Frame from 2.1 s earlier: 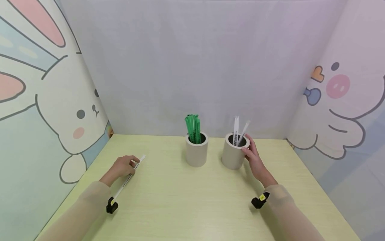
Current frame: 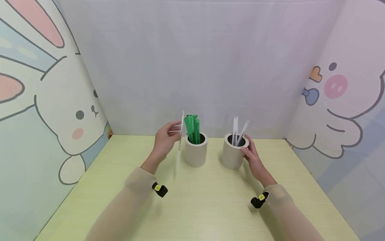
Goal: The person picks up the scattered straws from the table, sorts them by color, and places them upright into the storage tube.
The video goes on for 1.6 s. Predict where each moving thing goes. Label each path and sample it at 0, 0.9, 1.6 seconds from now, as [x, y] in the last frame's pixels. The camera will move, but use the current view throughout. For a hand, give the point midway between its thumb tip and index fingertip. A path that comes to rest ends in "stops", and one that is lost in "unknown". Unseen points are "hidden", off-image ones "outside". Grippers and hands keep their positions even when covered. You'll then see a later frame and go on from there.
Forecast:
white paper-wrapped straw: [180, 143] [228, 110] [234, 128]
left hand: [180, 128] [228, 98] [234, 116]

